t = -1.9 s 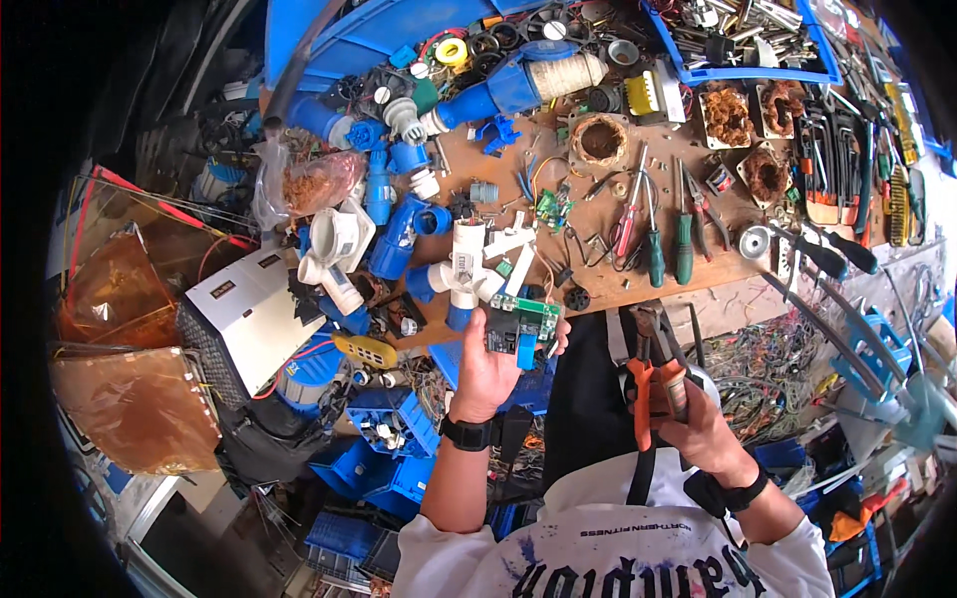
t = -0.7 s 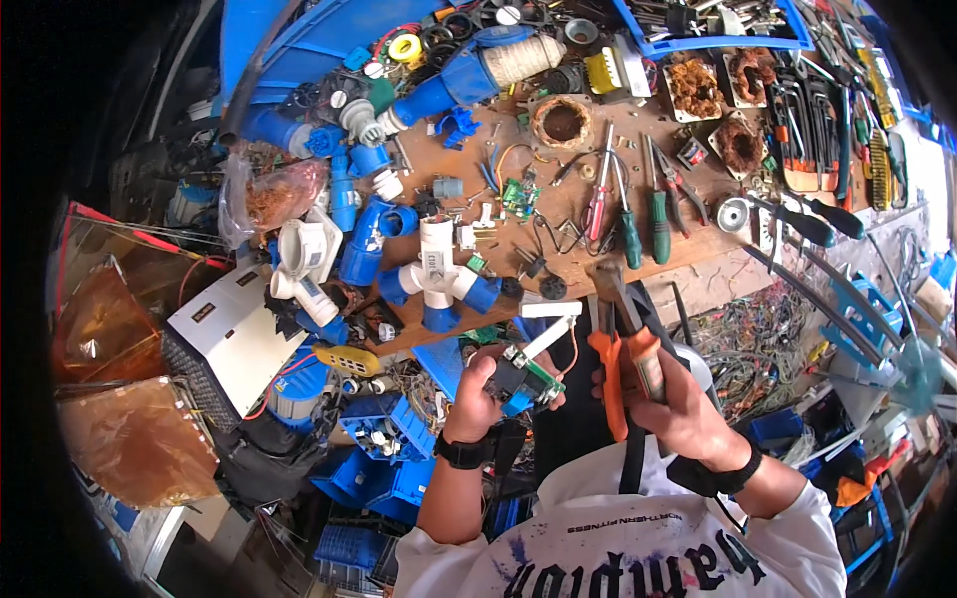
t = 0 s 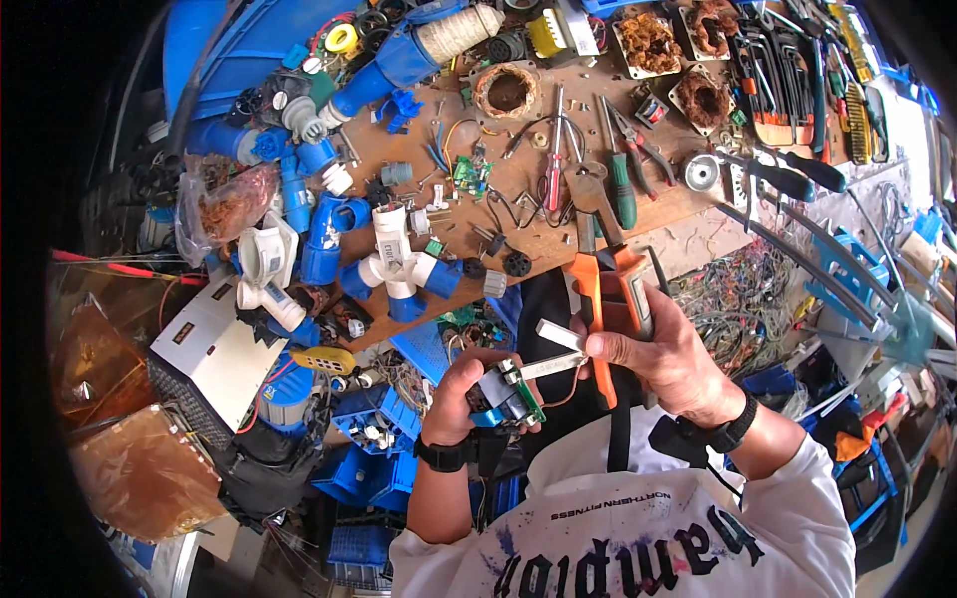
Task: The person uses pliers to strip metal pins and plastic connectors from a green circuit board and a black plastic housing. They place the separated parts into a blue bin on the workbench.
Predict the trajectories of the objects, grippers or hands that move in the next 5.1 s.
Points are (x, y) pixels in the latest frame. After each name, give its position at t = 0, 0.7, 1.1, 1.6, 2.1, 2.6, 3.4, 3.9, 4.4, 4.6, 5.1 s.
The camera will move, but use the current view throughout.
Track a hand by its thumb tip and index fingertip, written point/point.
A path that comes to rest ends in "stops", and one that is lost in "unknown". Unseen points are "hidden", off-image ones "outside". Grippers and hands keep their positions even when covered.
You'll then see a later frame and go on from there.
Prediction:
orange-handled pliers: (607, 272) (618, 267) (638, 268) (658, 279) (665, 272) (606, 275) (593, 270) (573, 340) (601, 279) (605, 287) (611, 273)
green circuit board with white connectors: (505, 396) (521, 387) (542, 331) (566, 290) (558, 289) (543, 355) (528, 330) (460, 306) (482, 338) (489, 343) (494, 335)
left hand: (461, 357)/(522, 377) (514, 395)/(543, 368) (564, 367)/(546, 322) (562, 365)/(548, 333) (566, 363)/(545, 340) (546, 359)/(537, 323) (548, 348)/(542, 330) (507, 334)/(488, 321) (542, 384)/(526, 368) (553, 394)/(534, 376) (550, 380)/(534, 355)
right hand: (589, 339)/(585, 303) (613, 309)/(586, 284) (593, 347)/(602, 283) (582, 364)/(612, 299) (586, 364)/(613, 276) (578, 350)/(570, 300) (571, 340)/(563, 285) (572, 405)/(567, 361) (562, 387)/(570, 307) (563, 386)/(566, 311) (572, 361)/(573, 291)

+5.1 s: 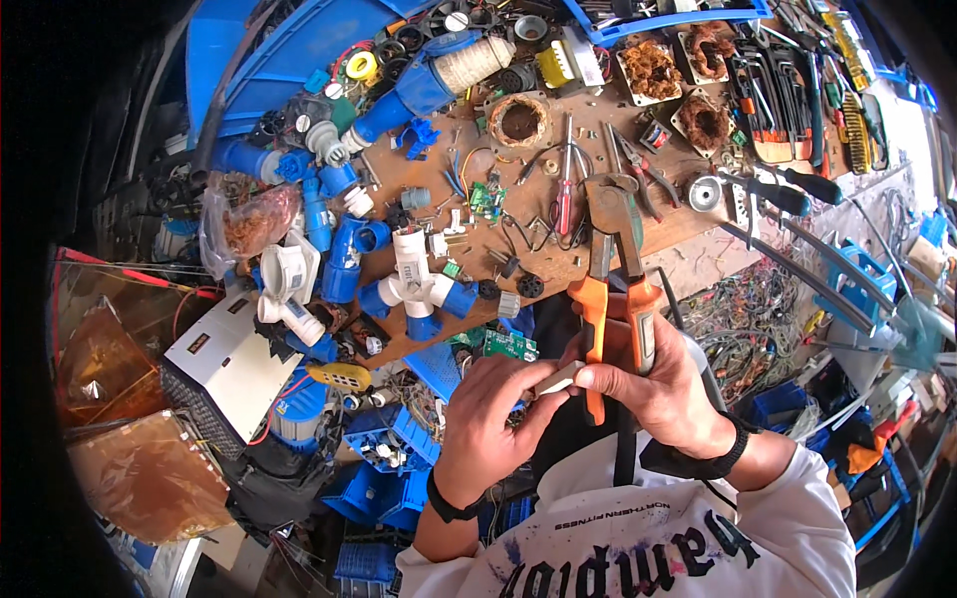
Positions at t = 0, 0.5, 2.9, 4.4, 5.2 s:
orange-handled pliers: (616, 292) (593, 306) outside outside outside
green circuit board with white connectors: (510, 348) (520, 287) outside outside outside
left hand: (561, 392)/(547, 368) (513, 298)/(509, 286) outside unknown
right hand: (581, 371)/(582, 308) (601, 359)/(596, 303) outside outside outside

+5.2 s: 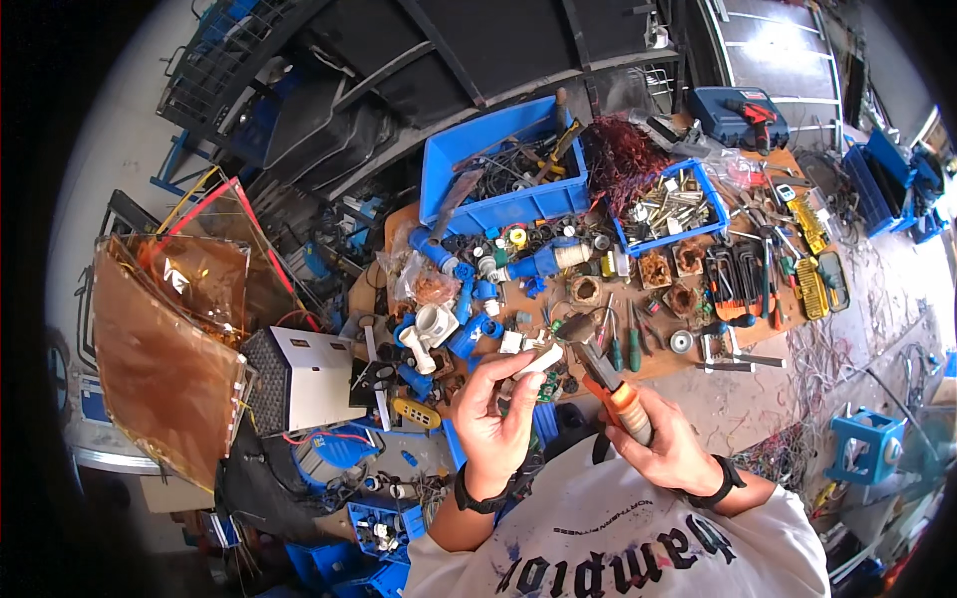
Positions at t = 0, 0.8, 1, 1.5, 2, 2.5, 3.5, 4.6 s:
orange-handled pliers: (610, 386) (619, 377) (627, 364) (615, 354) (558, 380) (506, 414) (495, 439) (503, 432)
green circuit board with white connectors: (541, 383) (552, 383) (551, 379) (540, 402) (477, 428) (420, 427) (394, 426) (405, 437)
left hand: (535, 376)/(523, 356) (531, 356)/(521, 339) (528, 352)/(523, 338) (494, 357)/(510, 349) (446, 364)/(479, 377) (403, 367)/(437, 374) (395, 387)/(420, 386) (390, 386)/(422, 390)
right hand: (616, 437)/(606, 375) (641, 435)/(614, 415) (633, 412)/(625, 401) (621, 406)/(600, 362) (587, 432)/(547, 384) (555, 476)/(501, 416) (540, 495)/(494, 445) (524, 485)/(517, 467)

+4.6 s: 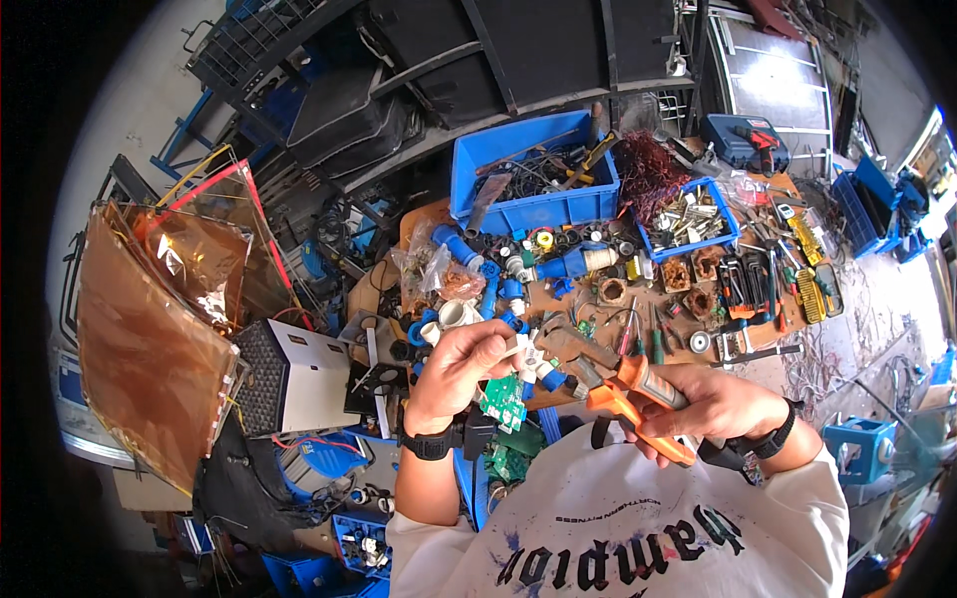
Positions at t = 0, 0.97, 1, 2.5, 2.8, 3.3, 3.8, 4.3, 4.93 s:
orange-handled pliers: (616, 384) (601, 323) (601, 323) (640, 300) (633, 296) (633, 297) (609, 310) (630, 306) (641, 303)
green circuit board with white connectors: (502, 402) (537, 369) (535, 370) (554, 361) (564, 365) (580, 364) (573, 386) (578, 373) (569, 360)
left hand: (496, 339)/(519, 351) (431, 312)/(474, 320) (429, 318)/(473, 325) (524, 389)/(518, 369) (524, 396)/(523, 380) (529, 391)/(526, 376) (526, 411)/(534, 401) (536, 403)/(529, 383) (545, 393)/(514, 345)
right hand: (644, 435)/(629, 422) (582, 383)/(589, 336) (582, 382)/(587, 338) (586, 373)/(616, 305) (593, 372)/(612, 303) (606, 367)/(613, 301) (599, 381)/(589, 319) (607, 372)/(607, 308) (599, 370)/(619, 304)

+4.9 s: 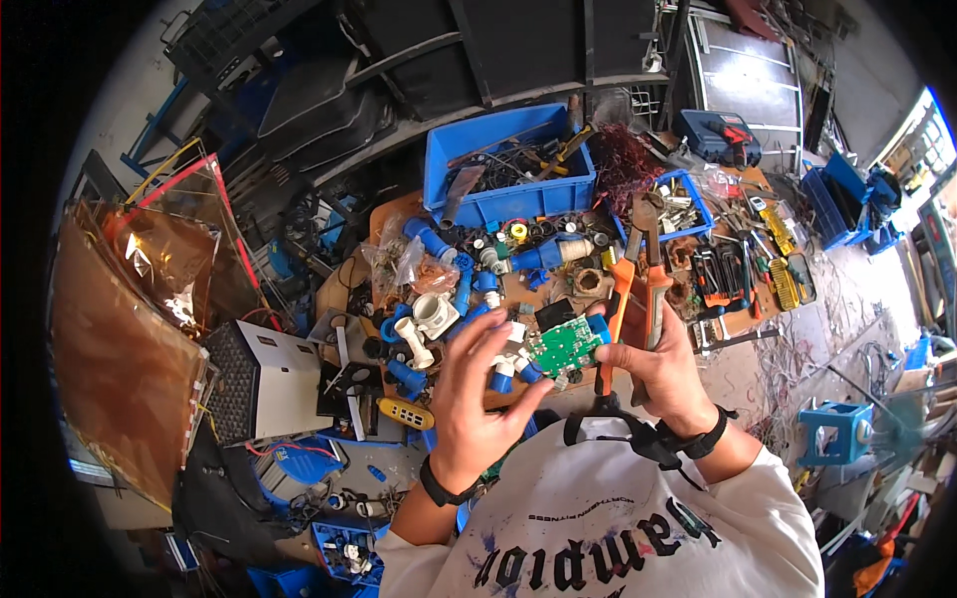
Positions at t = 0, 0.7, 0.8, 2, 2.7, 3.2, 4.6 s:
orange-handled pliers: (637, 284) (653, 291) (653, 292) (627, 334) (663, 346) (724, 337) (739, 328)
green circuit board with white connectors: (565, 344) (558, 333) (559, 332) (527, 386) (554, 378) (634, 336) (682, 319)
left hand: (544, 378)/(514, 328) (509, 361)/(553, 355) (505, 356)/(555, 351) (504, 429)/(508, 351) (535, 426)/(545, 314) (610, 356)/(614, 261) (667, 325)/(664, 276)
right hand: (598, 352)/(614, 287) (592, 358)/(636, 277) (591, 359)/(632, 280) (593, 394)/(608, 320) (639, 399)/(647, 335) (716, 378)/(709, 342) (746, 367)/(735, 345)

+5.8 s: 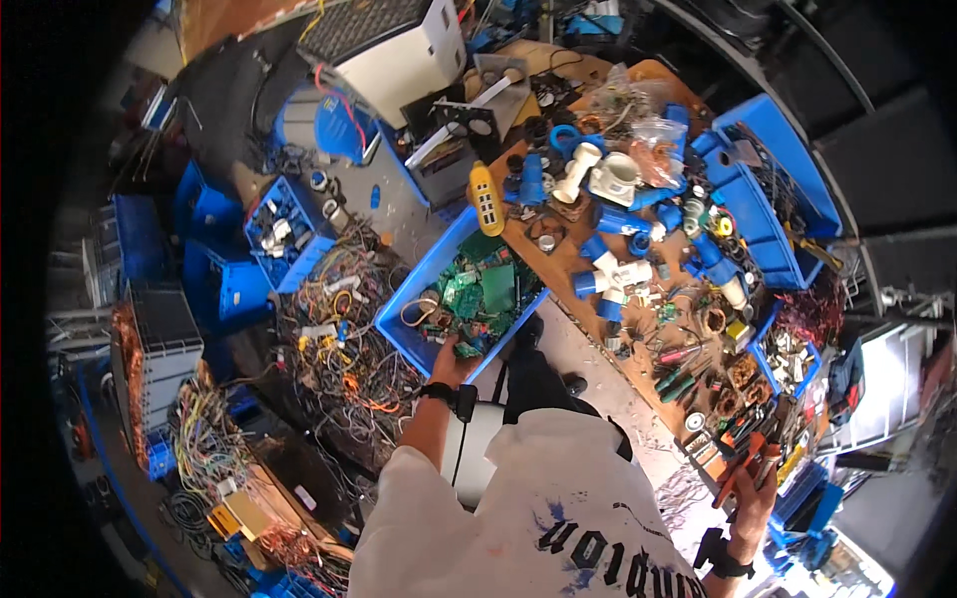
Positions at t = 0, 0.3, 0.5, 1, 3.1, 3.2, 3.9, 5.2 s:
orange-handled pliers: (755, 460) (753, 415) (748, 410) (729, 433) (633, 465) (634, 464) (654, 414) (660, 410)
green circuit board with white connectors: (468, 344) (453, 350) (453, 340) (445, 325) hidden hidden hidden hidden
black two-pin plug housing: hidden hidden hidden hidden (655, 330) (659, 331) (662, 376) (666, 378)
left hand: (458, 332)/(466, 336) (440, 334)/(450, 343) (445, 324)/(452, 336) (431, 311)/(436, 322) (654, 327)/(655, 324) (656, 328)/(658, 327) (660, 371)/(665, 362) (666, 374)/(668, 364)
right hand: (744, 470)/(747, 458) (736, 438)/(741, 425) (730, 433)/(736, 421) (717, 435)/(726, 421) (626, 476)/(629, 467) (626, 476)/(629, 466) (646, 429)/(648, 415) (651, 423)/(649, 410)

